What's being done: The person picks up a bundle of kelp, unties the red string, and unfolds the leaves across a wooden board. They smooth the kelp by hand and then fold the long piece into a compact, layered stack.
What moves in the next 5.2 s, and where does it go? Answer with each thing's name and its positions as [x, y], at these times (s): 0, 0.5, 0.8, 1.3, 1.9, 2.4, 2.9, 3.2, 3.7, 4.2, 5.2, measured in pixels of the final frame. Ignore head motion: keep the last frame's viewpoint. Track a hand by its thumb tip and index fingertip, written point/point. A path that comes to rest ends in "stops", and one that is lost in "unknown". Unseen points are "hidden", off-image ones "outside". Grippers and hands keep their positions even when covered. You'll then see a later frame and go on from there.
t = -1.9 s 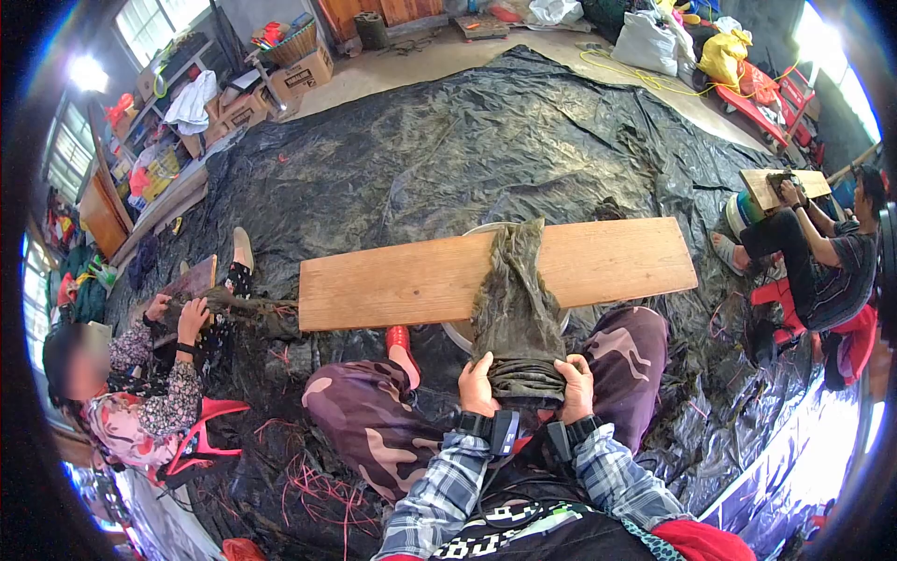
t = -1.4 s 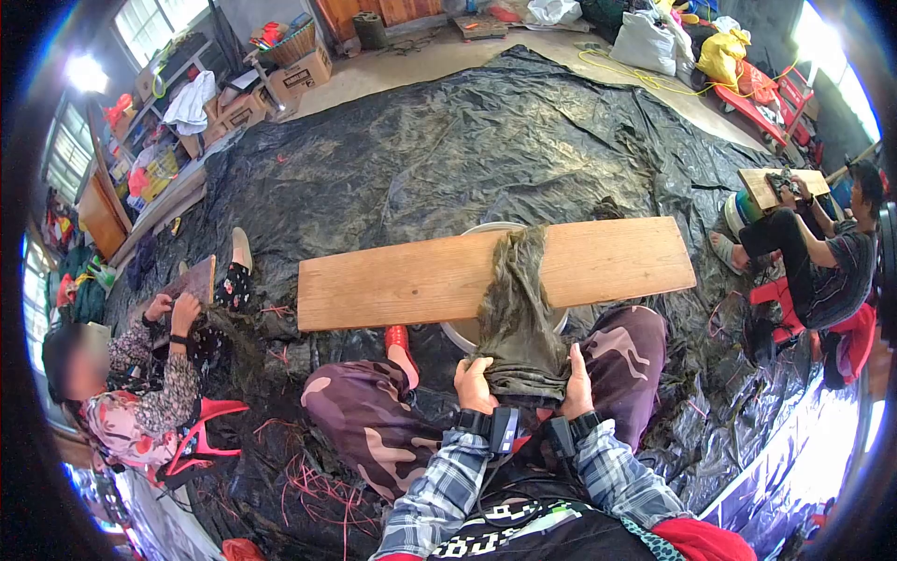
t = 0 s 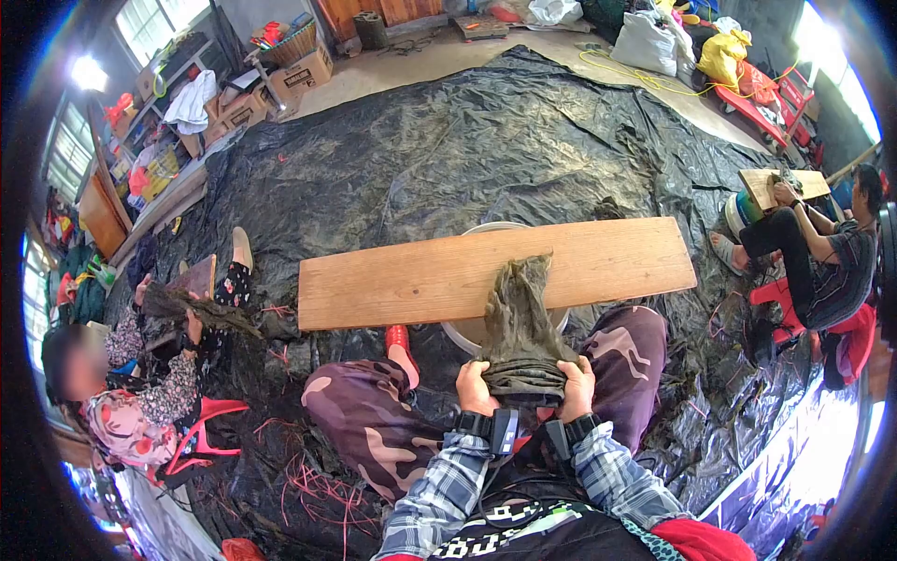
broad ruffled olive kelp leaf: [524, 342] [526, 354] [525, 357] [524, 360] [527, 366] [522, 372] [524, 373] [523, 375] [522, 384] [516, 393] [505, 365]
left hand: [480, 361]/[480, 359] [501, 348]/[517, 349] [490, 356]/[499, 355] [482, 359]/[484, 359] [486, 353]/[494, 350] [481, 354]/[489, 349] [486, 353]/[487, 346] [482, 356]/[481, 351] [483, 348]/[490, 350] [478, 355]/[486, 359] [482, 311]/[487, 318]
right hand: [562, 362]/[563, 355] [561, 351]/[546, 357] [555, 360]/[559, 363] [558, 356]/[550, 354] [556, 359]/[563, 359] [560, 351]/[549, 355] [560, 366]/[565, 360] [569, 350]/[554, 356] [552, 364]/[550, 360] [545, 386]/[535, 382] [511, 385]/[509, 382]

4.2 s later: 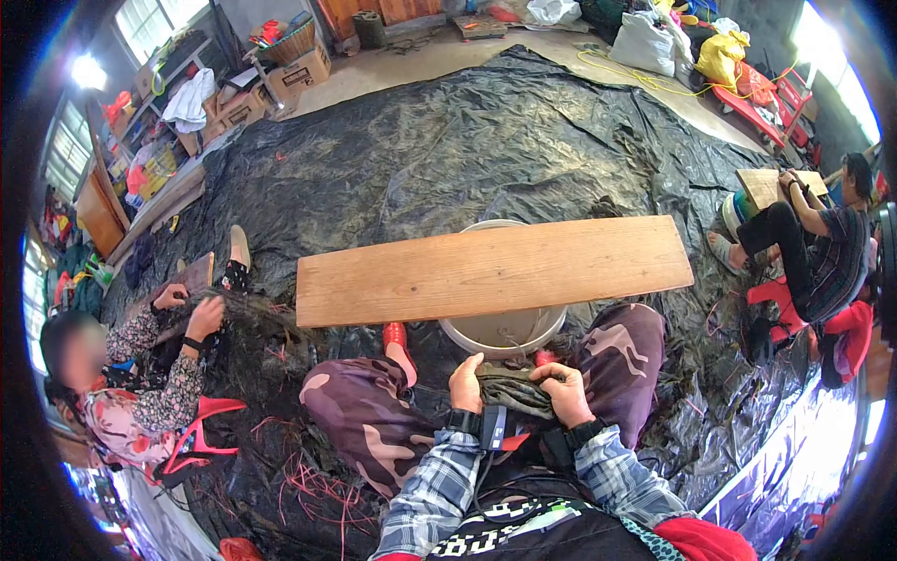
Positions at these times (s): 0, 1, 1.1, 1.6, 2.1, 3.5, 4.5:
broad ruffled olive kelp leaf: [514, 390] [503, 362] [502, 352] [521, 299] [510, 257] [463, 271] [529, 268]
left hand: [476, 352]/[484, 356] [480, 308]/[485, 315] [480, 303]/[485, 309] [441, 276]/[460, 277] [488, 291]/[497, 280] [380, 256]/[368, 237] [466, 286]/[442, 254]
right hand: [543, 384]/[532, 379] [509, 382]/[507, 378] [506, 372]/[501, 375] [513, 355]/[516, 302] [520, 273]/[527, 250] [530, 258]/[547, 277] [667, 246]/[673, 255]

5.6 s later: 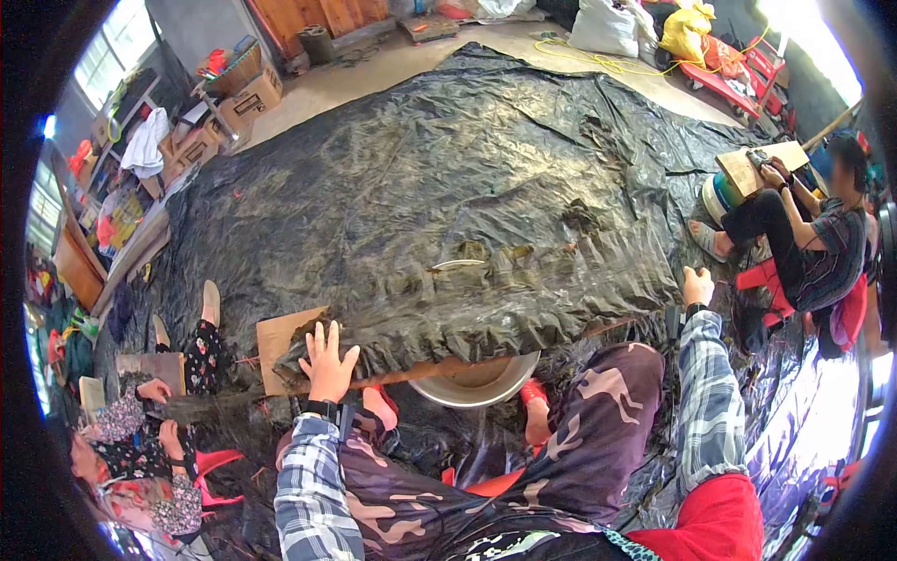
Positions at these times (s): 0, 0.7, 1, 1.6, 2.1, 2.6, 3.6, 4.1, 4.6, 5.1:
broad ruffled olive kelp leaf: [491, 309] [473, 312] stops
right hand: [685, 267]/[700, 267] [517, 339]/[525, 291] [520, 348]/[529, 298] [519, 349]/[529, 299] unknown

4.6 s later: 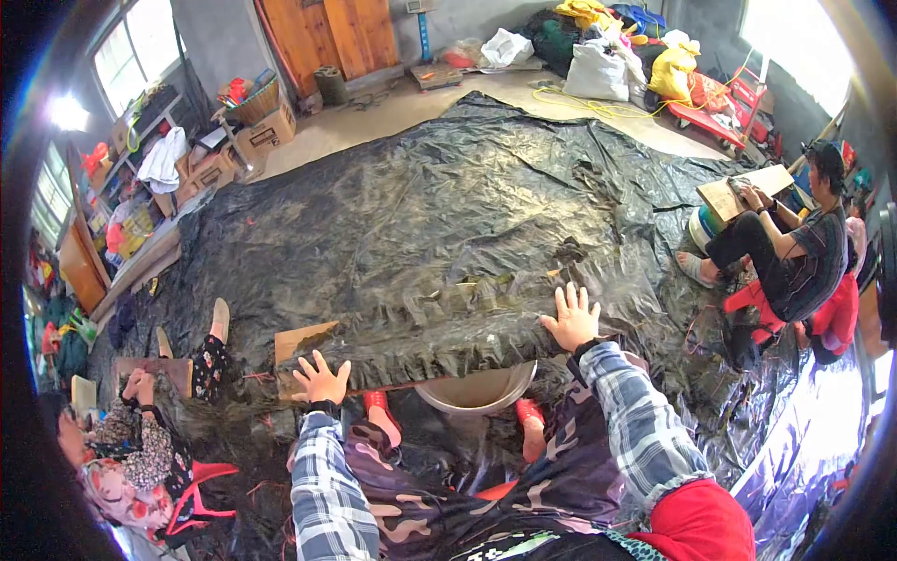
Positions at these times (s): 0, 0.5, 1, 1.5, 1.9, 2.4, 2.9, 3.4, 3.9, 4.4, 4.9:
left hand: [349, 364]/[314, 351] [479, 333]/[461, 291] [565, 339]/[559, 304] [566, 340]/[560, 305] [567, 341]/[560, 305] [569, 339]/[557, 303] [544, 334]/[538, 316] [490, 355]/[489, 372] [482, 350]/[485, 369] [487, 347]/[492, 363] [477, 360]/[484, 375]
right hand: [542, 320]/[559, 290] [558, 263]/[560, 264] [562, 269]/[566, 270] [553, 273]/[553, 267] [564, 248]/[562, 233] [611, 304]/[622, 277] [659, 336]/[665, 328] [606, 403]/[610, 406] [612, 389]/[622, 381] [612, 382]/[619, 381] [623, 394]/[625, 394]

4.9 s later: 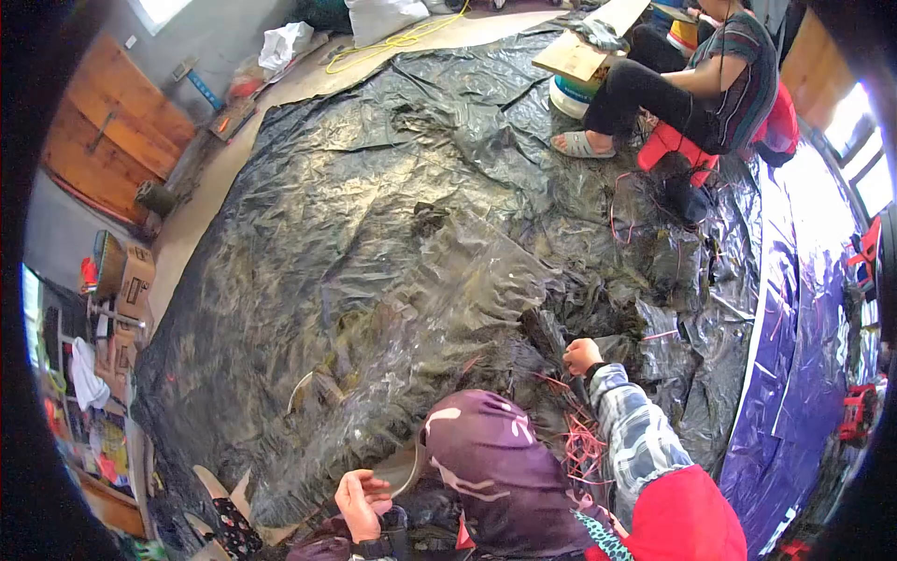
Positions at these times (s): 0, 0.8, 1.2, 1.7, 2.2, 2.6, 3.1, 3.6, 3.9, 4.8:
long narrow dark kelp leaf: [552, 334] [666, 338] [690, 304] [661, 479] [658, 458] [718, 443] [125, 494] [231, 450] [303, 477] [324, 482]
left hand: [347, 474]/[369, 476] [338, 535]/[353, 530] [333, 548]/[345, 543] [346, 551]/[353, 539] [441, 549]/[385, 492] [623, 545]/[620, 511] [439, 548]/[440, 529] [360, 542]/[365, 535] [379, 536]/[378, 527] [355, 527]/[361, 520]
right hand: [564, 355]/[568, 352] [722, 258]/[723, 256] [839, 167]/[840, 157] unknown

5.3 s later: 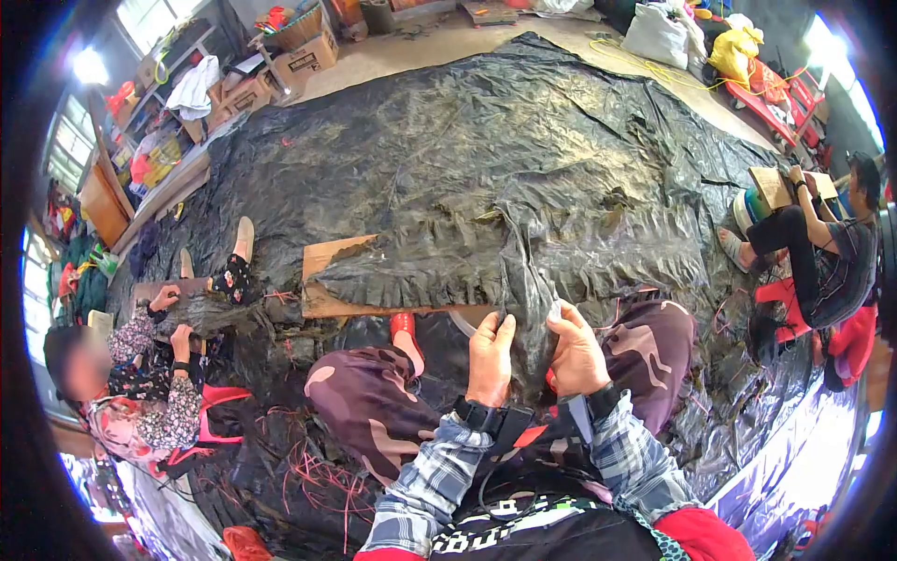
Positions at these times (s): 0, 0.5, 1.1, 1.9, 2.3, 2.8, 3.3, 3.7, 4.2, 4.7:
long narrow dark kelp leaf: [528, 273] [528, 278] [516, 289] [522, 296] [524, 294] [525, 295] [529, 297] [527, 301] stops
left hand: [513, 318]/[520, 312] [506, 322]/[511, 317] [489, 340]/[496, 339] [506, 363]/[514, 355] [505, 346]/[514, 338] [500, 346]/[512, 338] [506, 353]/[512, 340] [497, 371]/[501, 356] [488, 353]/[499, 342] [486, 341]/[499, 335]
right hand: [552, 314]/[551, 308] [544, 326]/[541, 318] [549, 351]/[552, 358] [551, 350]/[544, 344] [552, 352]/[548, 349] [562, 340]/[556, 338] [571, 338]/[565, 338] [569, 355]/[566, 346] [574, 341]/[560, 343] [575, 343]/[568, 351]

